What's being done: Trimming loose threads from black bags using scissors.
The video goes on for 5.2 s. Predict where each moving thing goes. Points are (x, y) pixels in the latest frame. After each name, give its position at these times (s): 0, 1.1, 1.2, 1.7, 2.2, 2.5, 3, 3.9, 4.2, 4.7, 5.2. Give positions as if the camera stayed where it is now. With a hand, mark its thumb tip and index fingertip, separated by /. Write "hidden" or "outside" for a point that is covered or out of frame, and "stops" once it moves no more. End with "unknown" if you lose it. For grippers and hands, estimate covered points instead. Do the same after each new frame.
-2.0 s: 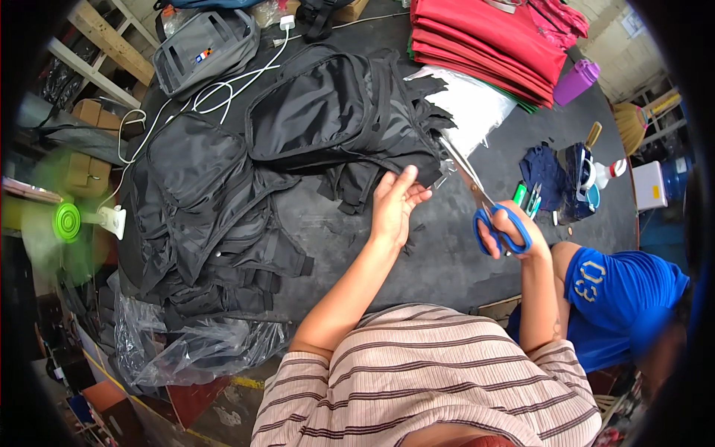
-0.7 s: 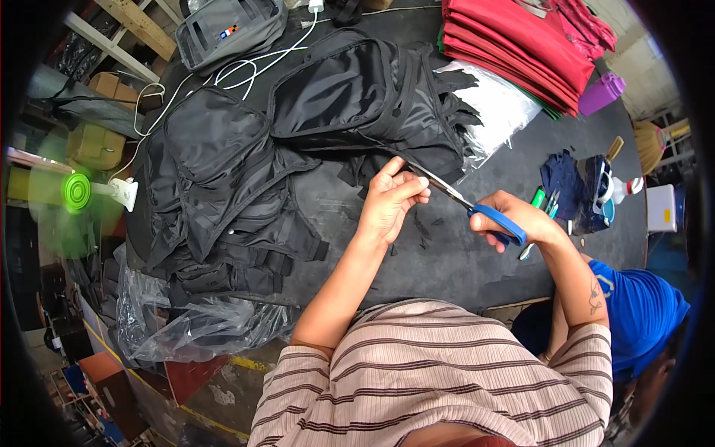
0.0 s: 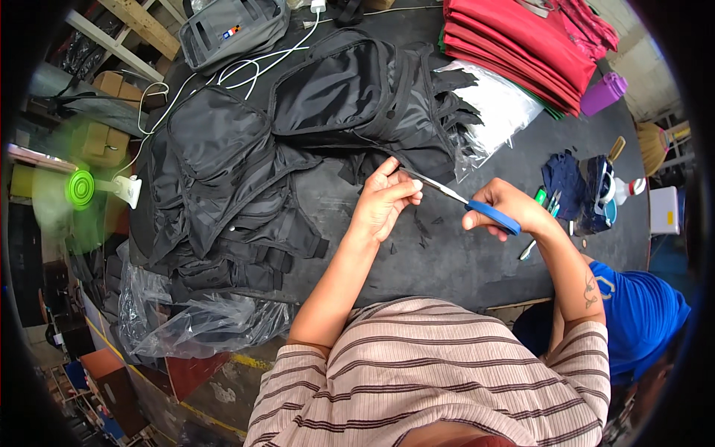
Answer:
blue-handled scissors: (463, 201) (456, 206) (472, 202) (474, 187) (504, 64) (520, 126) (487, 159) (506, 131) (518, 151) (488, 174) (476, 200)
black bag: (360, 101) (369, 130) (345, 123) (209, 147) stops
black bag: hidden hidden hidden (376, 85) (376, 85) (396, 87) (419, 65) (405, 80) stops
left hand: (417, 183)/(412, 163) (353, 140)/(335, 118) (320, 130)/(295, 96) (187, 150)/(168, 125) (359, 98)/(353, 84) (393, 42)/(391, 27) (422, 97)/(427, 87) (444, 148)/(450, 150) (455, 153)/(456, 153) stops
right hand: (463, 223)/(485, 227) (430, 235)/(444, 226) (453, 229)/(451, 223) (458, 198)/(454, 209) (481, 76)/(486, 85) (482, 128)/(494, 126) (446, 168)/(462, 162) (475, 148)/(483, 143) (484, 164)/(496, 160) (485, 183)/(474, 196) (475, 212)/(462, 229)

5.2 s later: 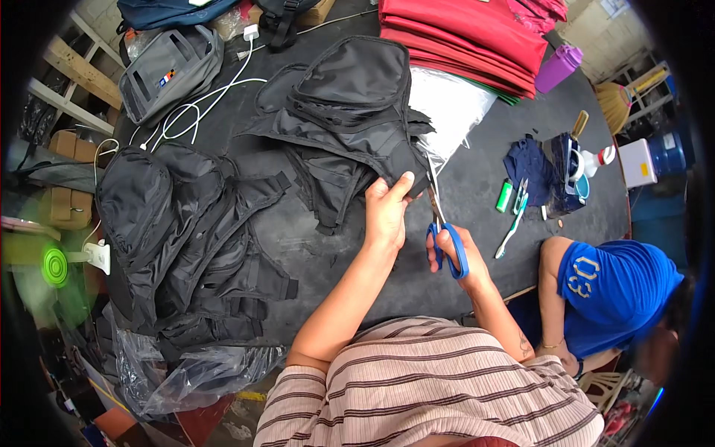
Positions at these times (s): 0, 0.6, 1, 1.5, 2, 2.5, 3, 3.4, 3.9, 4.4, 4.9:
blue-handled scissors: (438, 216) (434, 215) (429, 211) (458, 230) (441, 236) (420, 225) (419, 226) (435, 231) (476, 217) (448, 171) (471, 143)
black bag: (346, 101) (347, 99) (347, 100) (344, 103) (344, 109) (340, 110) (339, 111) (338, 110) (301, 77) (306, 115) (310, 117)
left hand: (410, 174)/(410, 172) (407, 175)/(407, 171) (405, 175)/(404, 169) (395, 191)/(390, 197) (375, 201)/(373, 190) (372, 205)/(350, 188) (371, 205)/(348, 188) (326, 170)/(322, 163) (375, 88)/(366, 77) (318, 174)/(318, 180) (401, 165)/(410, 159)
right hand: (438, 230)/(429, 247) (425, 227)/(426, 245) (419, 224)/(424, 243) (476, 243)/(471, 269) (453, 252)/(461, 262) (428, 239)/(440, 251) (427, 239)/(441, 252) (448, 255)/(456, 258) (486, 240)/(469, 252) (411, 192)/(422, 190) (438, 172)/(447, 162)

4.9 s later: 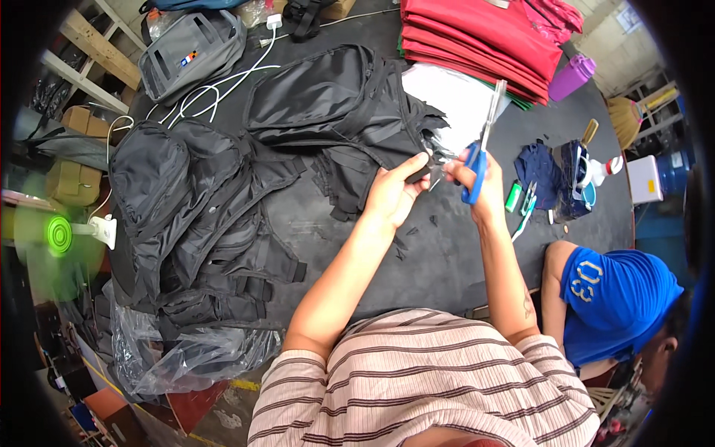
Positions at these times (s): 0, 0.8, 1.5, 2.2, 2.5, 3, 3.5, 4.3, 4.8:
blue-handled scissors: (485, 140) (488, 127) (505, 140) (510, 143) (498, 136) (503, 146) (494, 143) (468, 207) (468, 204)
black bag: (333, 103) (349, 104) (345, 106) (353, 109) stops
left hand: (417, 155)/(426, 150) (428, 141)/(435, 146) (441, 149)/(441, 156) (447, 155)/(447, 154) (446, 157)/(446, 156) (444, 155)/(445, 157) (442, 157)/(442, 152) (451, 160)/(449, 160) (453, 160)/(452, 168)
right hand: (452, 165)/(461, 156) (453, 150)/(465, 142) (465, 162)/(477, 151) (470, 160)/(477, 151) (460, 163)/(473, 151) (461, 167)/(476, 155) (463, 162)/(468, 155) (461, 225)/(453, 229) (460, 226)/(457, 231)

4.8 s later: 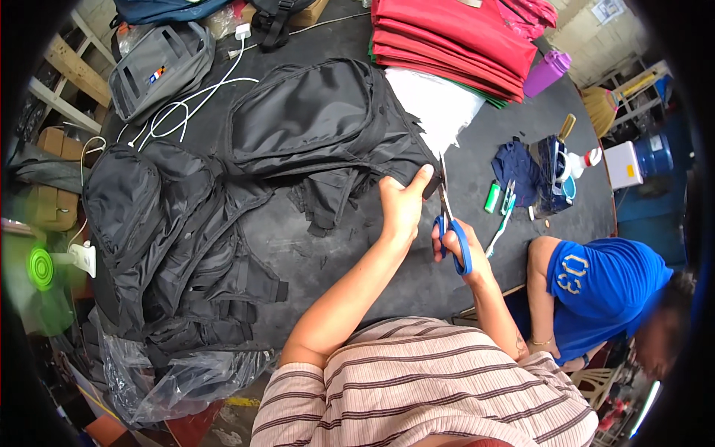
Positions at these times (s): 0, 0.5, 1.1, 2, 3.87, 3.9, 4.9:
blue-handled scissors: (447, 210) (445, 213) (474, 203) (440, 238) (447, 219) (445, 218) (464, 177)
black bag: (322, 118) (322, 119) (322, 122) (309, 127) (115, 211) (129, 209) (144, 207)
black bag: hidden hidden hidden hidden (319, 135) (319, 135) (341, 90)
left hand: (429, 166)/(428, 174) (429, 168)/(429, 169) (403, 170)/(409, 177) (375, 207)/(372, 196) (123, 253)/(122, 220) (127, 265)/(127, 231) (291, 109)/(306, 94)
right hand: (441, 234)/(437, 238) (436, 230)/(434, 238) (473, 218)/(461, 237) (446, 252)/(462, 264) (442, 231)/(437, 241) (439, 232)/(435, 241) (464, 186)/(440, 194)

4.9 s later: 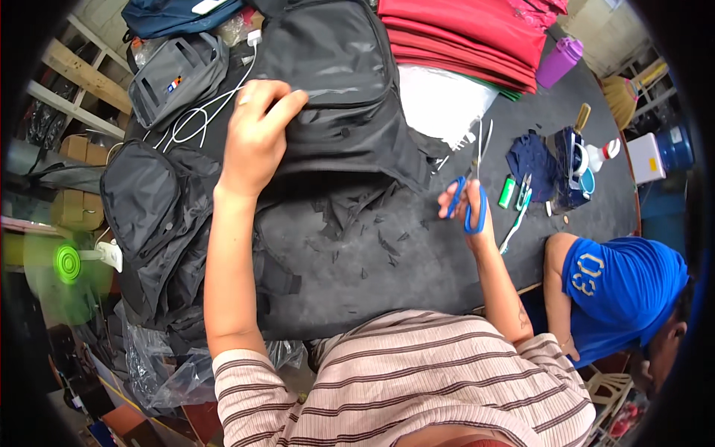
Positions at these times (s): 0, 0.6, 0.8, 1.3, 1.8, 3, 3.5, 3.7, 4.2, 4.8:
blue-handled scissors: (474, 173) (451, 134) (461, 176) (448, 188) (456, 197) (438, 221) (436, 221) (435, 222) (434, 222) (455, 184)
black bag: (335, 95) (335, 126) (340, 132) (334, 126) stops
left hand: (291, 116)/(302, 101) (386, 163)/(402, 167) (401, 180)/(399, 166) (402, 171)/(395, 146) (402, 175)/(395, 155) (403, 175)/(394, 154) (402, 174)/(393, 156) (400, 173)/(389, 155) stops
right hand: (474, 182)/(450, 191) (419, 164)/(430, 156) (431, 196)/(444, 189) (438, 204)/(436, 210) (434, 217)/(442, 215) (434, 246)/(436, 247) (427, 244)/(435, 249) (426, 240)/(434, 249) (420, 241)/(432, 251) (433, 202)/(441, 209)

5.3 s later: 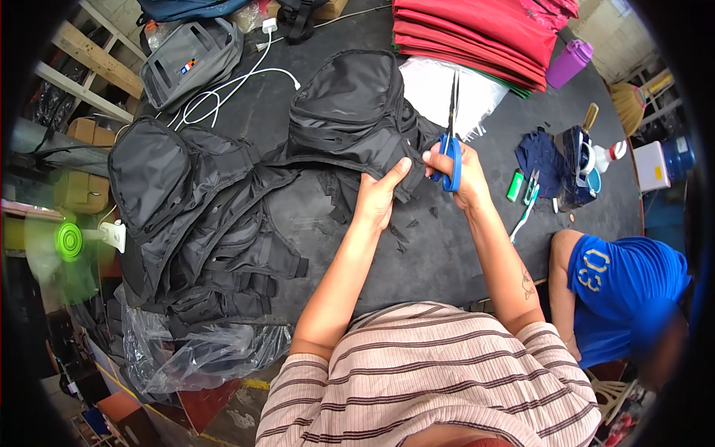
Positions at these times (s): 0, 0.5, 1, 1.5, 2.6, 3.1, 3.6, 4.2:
blue-handled scissors: (451, 131) (451, 191) (472, 224) (463, 218) (444, 211) (494, 206) (477, 185) (511, 161)
black bag: (350, 112) (344, 115) (346, 116) (345, 114) (346, 114) (359, 106) (352, 114) (368, 116)
left hand: (409, 161)/(404, 145) (394, 200)/(396, 203) (401, 198)/(397, 202) (393, 204)/(389, 196) (395, 207)/(387, 192) (351, 92)/(349, 79) (373, 141)/(361, 122) (435, 168)/(440, 172)
right hand: (427, 157)/(433, 152) (459, 221)/(457, 222) (487, 245)/(493, 248) (476, 236)/(491, 241) (452, 233)/(469, 232) (498, 226)/(496, 234) (458, 196)/(460, 202) (472, 179)/(485, 171)

